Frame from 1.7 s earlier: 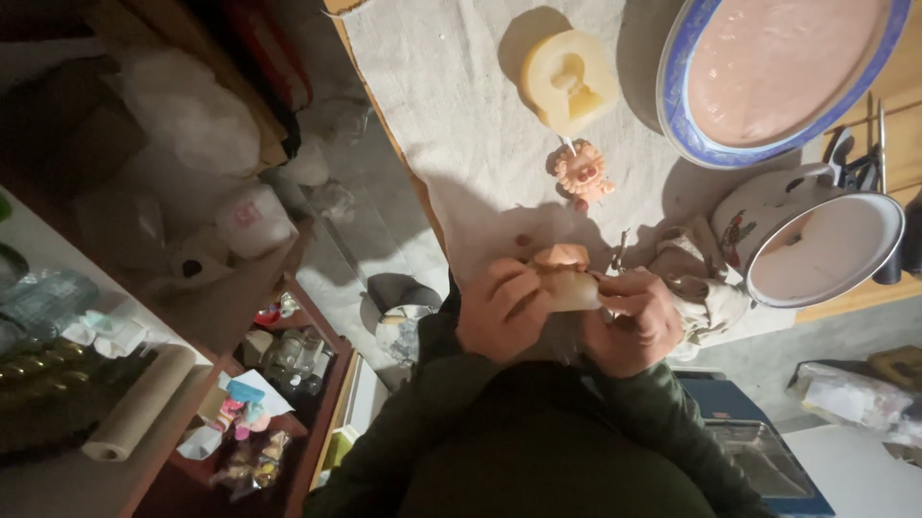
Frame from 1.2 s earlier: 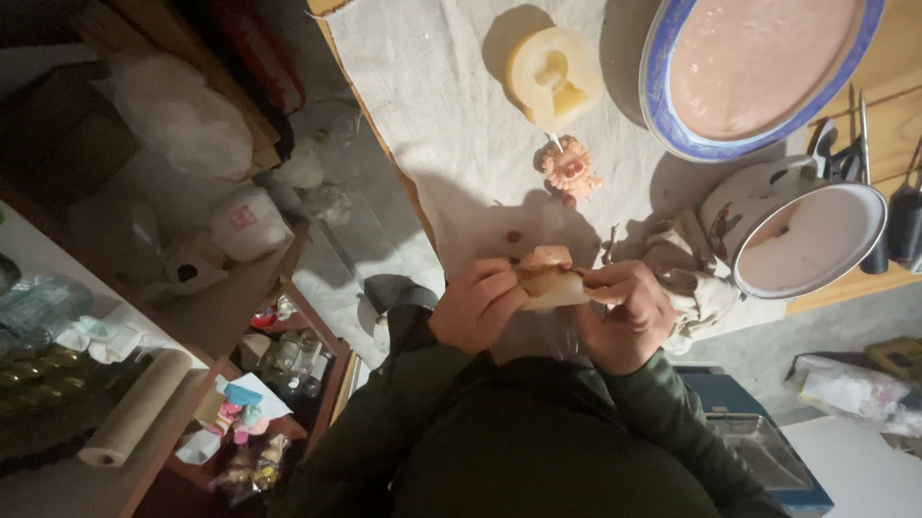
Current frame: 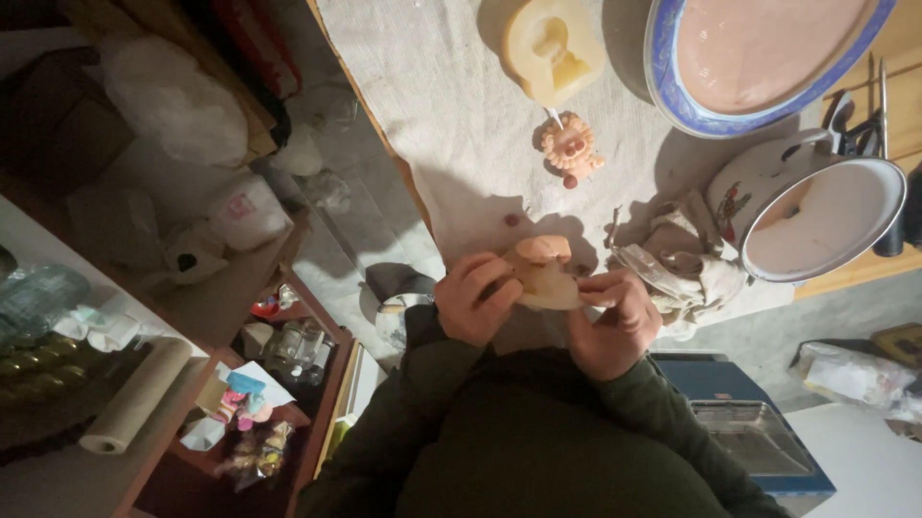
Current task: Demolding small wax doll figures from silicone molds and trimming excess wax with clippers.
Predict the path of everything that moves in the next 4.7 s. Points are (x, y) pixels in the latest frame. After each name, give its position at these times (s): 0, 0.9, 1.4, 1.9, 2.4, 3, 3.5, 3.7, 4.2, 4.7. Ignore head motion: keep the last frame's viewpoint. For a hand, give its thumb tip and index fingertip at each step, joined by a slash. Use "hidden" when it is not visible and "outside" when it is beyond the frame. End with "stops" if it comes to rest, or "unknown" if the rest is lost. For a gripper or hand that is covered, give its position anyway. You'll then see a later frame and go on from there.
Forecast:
small peach wax doll figure: (543, 250) (549, 259) (544, 261) (543, 252) (538, 246) (541, 233) stops
small pale yellow silicone mold: (546, 286) (542, 286) (542, 289) (544, 292) (543, 291) (542, 290) (542, 290) (543, 291) (541, 302) (538, 309)
left hand: (511, 288)/(518, 282) (510, 288)/(513, 279) (509, 287)/(515, 277) (510, 294)/(517, 272) (507, 293)/(514, 276) (503, 295)/(513, 281) (511, 285)/(512, 280) (514, 284)/(521, 262) (521, 298)/(520, 280) (525, 306)/(523, 300)
right hand: (565, 288)/(590, 301) (564, 289)/(589, 296) (565, 287)/(584, 287) (566, 292)/(582, 289) (567, 292)/(580, 290) (566, 297)/(580, 291) (570, 299)/(582, 286) (571, 309)/(587, 289) (572, 330)/(582, 314) (562, 347)/(572, 324)

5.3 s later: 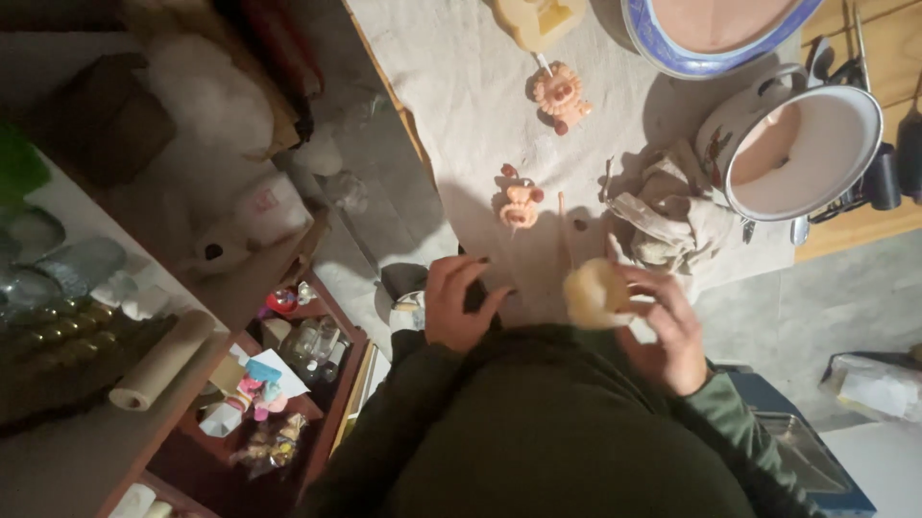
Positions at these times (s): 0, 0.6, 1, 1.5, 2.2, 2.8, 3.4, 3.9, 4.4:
small peach wax doll figure: (520, 204) (520, 204) (523, 212) (623, 218) outside outside (613, 269) (614, 225) (480, 50)
small pale yellow silicone mold: (596, 294) (608, 267) (640, 248) stops
metal nail clippers: (748, 230) (748, 230) (748, 230) (748, 230) (748, 230) (748, 230) (748, 230) (771, 227) (798, 224)
left hand: (508, 295)/(489, 275) (542, 281)/(532, 279) (522, 284)/(520, 275) (583, 305)/(582, 258) outside outside (638, 318)/(628, 225) (632, 247)/(614, 178) (494, 69)/(472, 18)
right hand: (613, 323)/(616, 305) (647, 316)/(640, 309) (549, 220)/(506, 209) (615, 265)/(634, 223) outside outside (738, 347)/(734, 337) (798, 187)/(810, 194) (794, 225)/(805, 223)

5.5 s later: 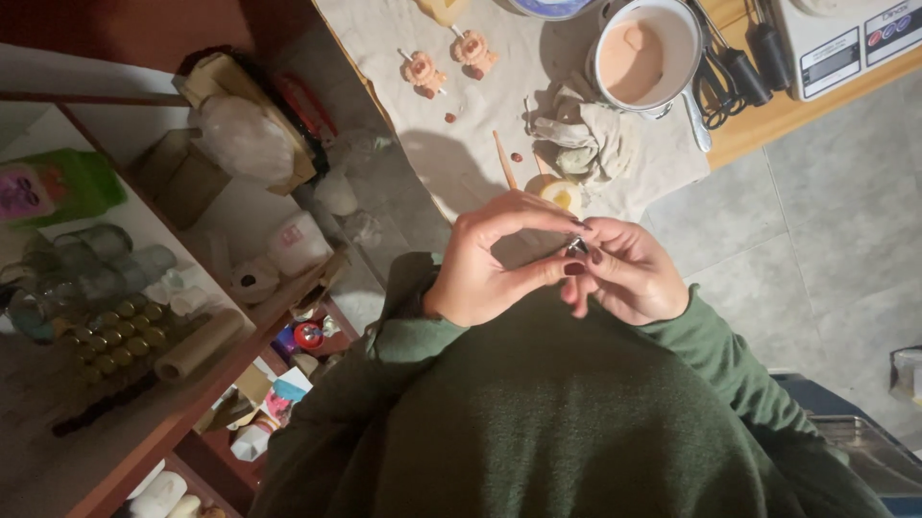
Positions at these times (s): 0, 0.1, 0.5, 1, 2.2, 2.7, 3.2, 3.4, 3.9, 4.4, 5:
small peach wax doll figure: (424, 73) (424, 73) (424, 73) (424, 73) (485, 98) (613, 238) (735, 364) (762, 392) (758, 393) (740, 407) (738, 406)
metal nail clippers: (576, 249) (570, 255) (569, 235) (565, 177) (618, 201) (670, 244) (703, 292) (703, 305) (712, 307) (691, 312) (689, 297)
left hand: (570, 262)/(575, 224) (567, 264)/(570, 232) (523, 177)/(524, 159) (542, 175)/(544, 154) (486, 129)/(496, 80) (611, 273)/(622, 185) (674, 335)/(720, 334) (698, 337)/(733, 372) (691, 361)/(737, 370) (672, 366)/(723, 384) (681, 351)/(721, 369)
right hand: (594, 255)/(577, 249) (584, 253)/(557, 249) (585, 232)/(579, 215) (579, 174)/(582, 155) (625, 211)/(630, 172) (695, 272)/(742, 226) (748, 348)/(813, 297) (756, 364)/(820, 312) (770, 369)/(820, 318) (760, 357)/(779, 334) (774, 370)/(775, 303)

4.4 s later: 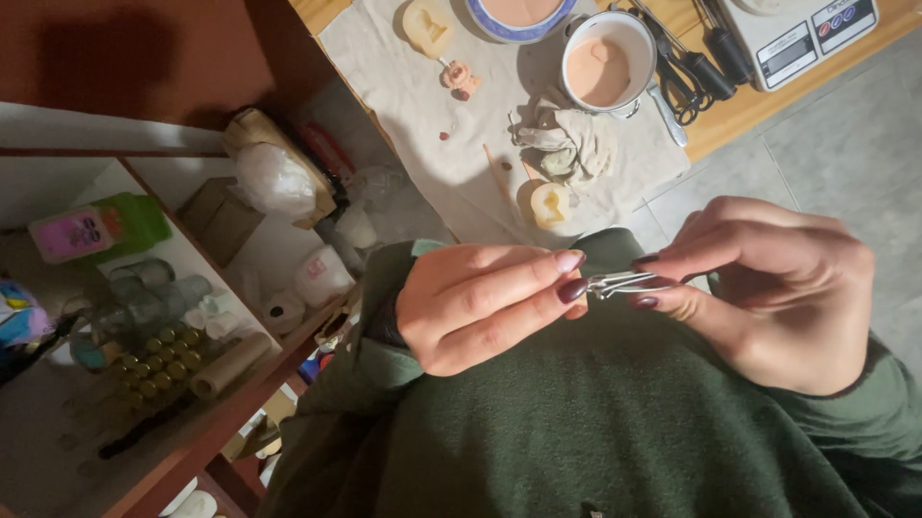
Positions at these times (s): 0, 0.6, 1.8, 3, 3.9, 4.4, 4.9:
small peach wax doll figure: (572, 295) (566, 292) (572, 282) (572, 279) (565, 278) stops
metal nail clippers: (622, 282) (614, 264) (619, 266) (618, 258) (610, 258) stops
left hand: (559, 297)/(573, 288) (566, 285)/(561, 270) (564, 280)/(567, 255) (560, 278)/(563, 254) (566, 275)/(563, 249) (569, 272)/(562, 249) (552, 270)/(559, 249)
right hand: (647, 291)/(656, 267) (648, 294)/(638, 234) (641, 299)/(649, 235) (645, 294)/(648, 229) (632, 290)/(644, 243) (633, 287)/(646, 241) (637, 289)/(633, 221)

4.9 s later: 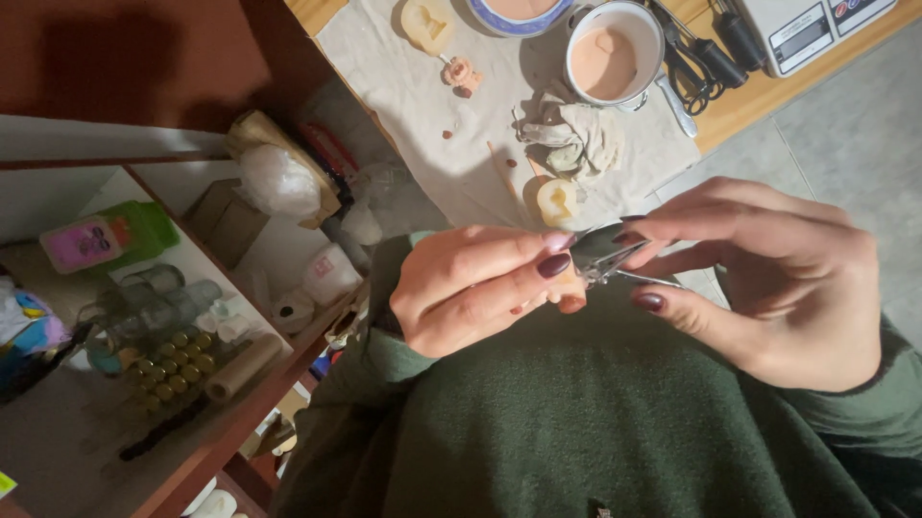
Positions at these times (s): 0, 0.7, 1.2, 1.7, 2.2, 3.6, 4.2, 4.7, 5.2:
small peach wax doll figure: (563, 289) (568, 289) (567, 288) (564, 282) (564, 286) (557, 286) (560, 288) (515, 288) (383, 108)
metal nail clippers: (614, 262) (618, 267) (615, 265) (617, 267) (619, 269) (611, 265) (612, 264) (674, 229) (683, 204)
left hand: (554, 276)/(560, 260) (573, 279)/(564, 260) (562, 276)/(566, 258) (559, 275)/(562, 256) (557, 266)/(561, 255) (558, 276)/(557, 257) (559, 271)/(558, 259) (543, 334)/(533, 251) (402, 131)/(397, 81)
right hand: (643, 295)/(639, 224) (640, 290)/(670, 238) (637, 292)/(641, 239) (642, 274)/(660, 252) (645, 267)/(657, 238) (631, 285)/(653, 228) (628, 282)/(665, 228) (676, 272)/(702, 217) (686, 225)/(706, 202)

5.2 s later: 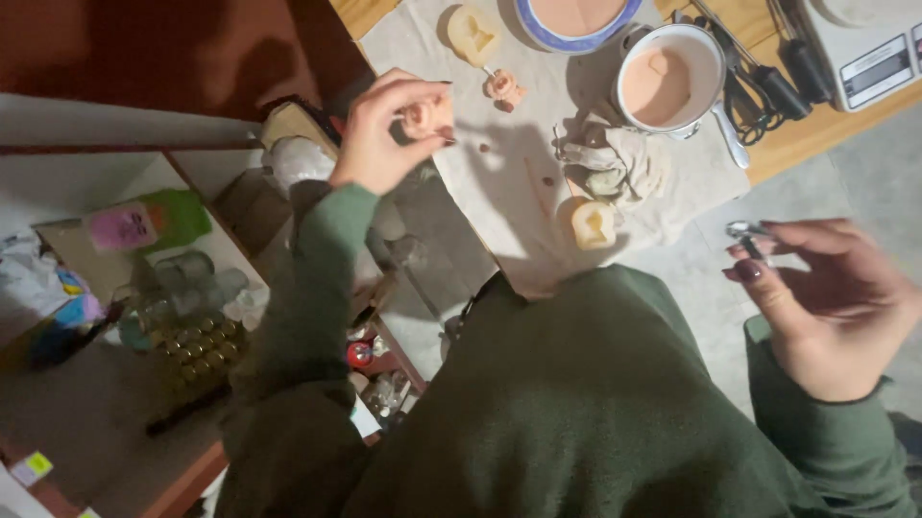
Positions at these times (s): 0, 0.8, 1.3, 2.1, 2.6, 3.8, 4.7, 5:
small peach wax doll figure: (428, 117) (439, 99) (440, 123) (422, 72) stops
metal nail clippers: (751, 237) (645, 213) (623, 208) (595, 200) (563, 186) (652, 205) (821, 196) (808, 196)
left hand: (447, 140)/(447, 91) (444, 103)/(421, 69) (454, 130)/(423, 94) (466, 171)/(465, 153) (536, 195)/(548, 189) (619, 212)/(624, 202) (690, 180)/(692, 172) (703, 205)/(685, 205)
right hand: (753, 260)/(777, 238) (647, 233)/(656, 211) (627, 225)/(637, 204) (601, 219)/(614, 192) (580, 209)/(580, 179) (659, 225)/(677, 197) (818, 216)/(854, 193) (802, 218)/(836, 198)

